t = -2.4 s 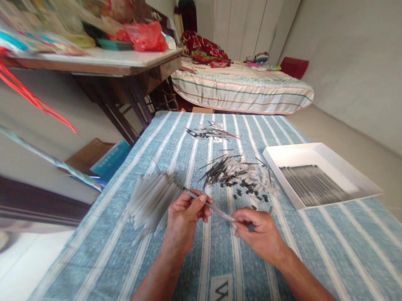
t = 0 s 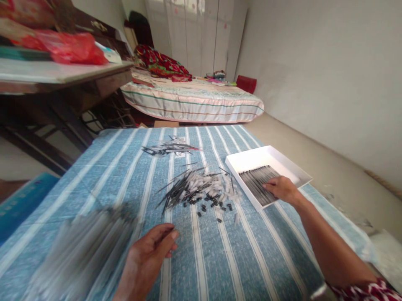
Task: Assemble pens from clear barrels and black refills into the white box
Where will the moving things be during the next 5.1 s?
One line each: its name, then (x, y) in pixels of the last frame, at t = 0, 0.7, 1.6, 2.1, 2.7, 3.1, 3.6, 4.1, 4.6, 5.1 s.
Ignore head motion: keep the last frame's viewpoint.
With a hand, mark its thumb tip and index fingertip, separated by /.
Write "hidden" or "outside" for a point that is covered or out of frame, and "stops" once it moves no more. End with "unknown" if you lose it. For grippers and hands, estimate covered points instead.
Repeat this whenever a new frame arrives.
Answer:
clear pen barrel: hidden hidden (157, 246) (170, 247) (172, 246) (168, 245) (163, 244) (175, 243) (185, 249) (186, 255)
black pen refill: hidden hidden (224, 174) (200, 197) (177, 226) (172, 228) hidden hidden hidden hidden
small black pen plug: hidden hidden hidden hidden hidden hidden hidden (222, 209) (197, 241) (195, 247)
right hand: (264, 184)/(268, 193) (237, 211)/(238, 218) (230, 186)/(231, 185) (197, 211)/(198, 218) (179, 223)/(178, 227) (170, 243)/(168, 256) (237, 208)/(234, 210) (228, 212)/(225, 214) (203, 244)/(199, 249) (202, 248)/(205, 257)

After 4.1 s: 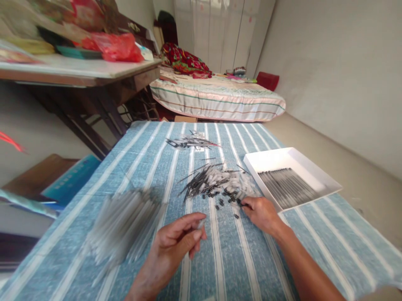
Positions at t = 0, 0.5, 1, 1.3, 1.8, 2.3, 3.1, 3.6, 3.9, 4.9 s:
clear pen barrel: (200, 226) (209, 234) (209, 239) (209, 240) (210, 239) (210, 239) (209, 242) (208, 243) (211, 237) (193, 224)
small black pen plug: (240, 203) (221, 228) (217, 233) (217, 236) (217, 236) (217, 235) (214, 238) (213, 239) (214, 231) (195, 214)
left hand: (201, 231)/(205, 217) (210, 244)/(217, 230) (211, 249)/(220, 239) (211, 249)/(219, 244) (211, 247)/(215, 245) (211, 249)/(214, 247) (212, 250)/(215, 252) (212, 249)/(215, 251) (212, 245)/(214, 250) (199, 231)/(196, 236)
right hand: (246, 207)/(242, 209) (226, 231)/(221, 235) (225, 236)/(227, 244) (225, 236)/(228, 246) (220, 241)/(221, 246) (218, 245)/(217, 240) (216, 241)/(225, 250) (216, 242)/(224, 250) (215, 240)/(224, 249) (255, 213)/(251, 219)

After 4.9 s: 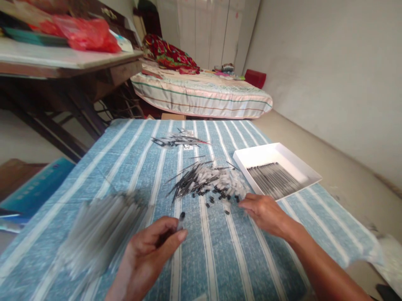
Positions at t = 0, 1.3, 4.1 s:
clear pen barrel: (180, 226) (178, 234) (276, 180)
small black pen plug: (182, 216) (146, 217) hidden
left hand: (187, 233)/(184, 239) (177, 227)/(174, 223) (177, 213)/(169, 210)
right hand: (244, 209)/(240, 215) (214, 256)/(214, 261) (274, 179)/(276, 186)

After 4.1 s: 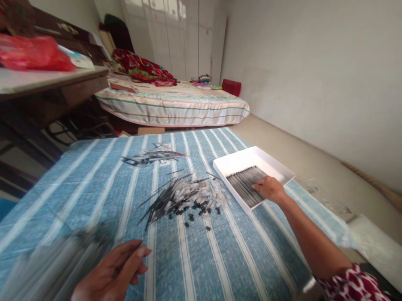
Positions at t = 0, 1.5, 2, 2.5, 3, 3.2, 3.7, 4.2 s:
clear pen barrel: hidden hidden hidden hidden (138, 256) (143, 255) (169, 257) (146, 253)
left hand: (146, 248)/(139, 245) (116, 256)/(115, 251) (107, 272)/(114, 265) (112, 269)/(111, 278) (133, 263)/(136, 270) (142, 259)/(146, 262) (167, 270)/(174, 256) (152, 256)/(156, 246)
right hand: (254, 186)/(257, 192) (254, 188)/(258, 193) (237, 205)/(237, 207) (218, 217)/(216, 219) (214, 210)/(214, 210) (206, 214)/(209, 218) (185, 236)/(185, 238) (179, 245)/(179, 251)

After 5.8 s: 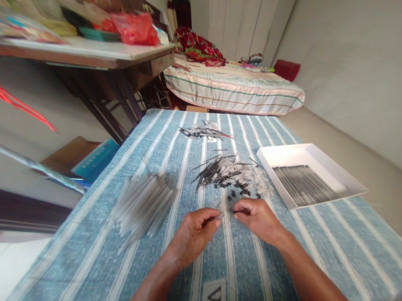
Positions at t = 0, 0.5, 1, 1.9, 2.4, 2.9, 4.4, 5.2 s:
clear pen barrel: (218, 210) (216, 209) (213, 209) (219, 216) (219, 221) (218, 219) (223, 225) (224, 224)
left hand: (221, 222)/(226, 221) (217, 218)/(220, 221) (213, 216)/(216, 223) (221, 222)/(226, 222) (223, 230)/(227, 229) (221, 231)/(225, 229) (226, 230)/(232, 232) (224, 229)/(229, 237)
right hand: (235, 215)/(234, 219) (223, 188)/(223, 193) (221, 188)/(222, 194) (225, 208)/(229, 212) (226, 223)/(224, 226) (242, 212)/(239, 206) (232, 226)/(230, 231) (229, 225)/(236, 236)

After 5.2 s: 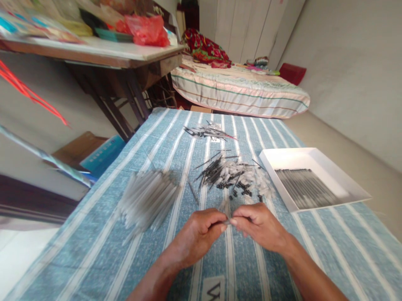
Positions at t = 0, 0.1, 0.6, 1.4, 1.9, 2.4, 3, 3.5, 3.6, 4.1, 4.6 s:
clear pen barrel: (226, 221) (226, 221) (225, 220) (227, 221) (227, 221) (224, 215) (219, 210) (198, 202) stops
small black pen plug: hidden hidden hidden (229, 220) (230, 220) hidden hidden (197, 180) (194, 180) (173, 184) (172, 186)
left hand: (226, 226)/(230, 234) (225, 226)/(231, 234) (226, 225)/(229, 232) (226, 225)/(230, 232) (226, 224)/(229, 231) (223, 220)/(228, 216) (217, 215)/(219, 217) (205, 200)/(201, 203) (206, 199)/(201, 202) (197, 194)/(193, 189) (197, 194)/(194, 194)
right hand: (230, 222)/(237, 233) (230, 219)/(239, 236) (231, 221)/(241, 235) (231, 221)/(238, 228) (232, 220)/(237, 227) (229, 208)/(235, 222) (226, 199)/(233, 214) (235, 197)/(233, 200) (233, 198)/(230, 200) (227, 212)/(228, 211) (222, 214)/(222, 214)

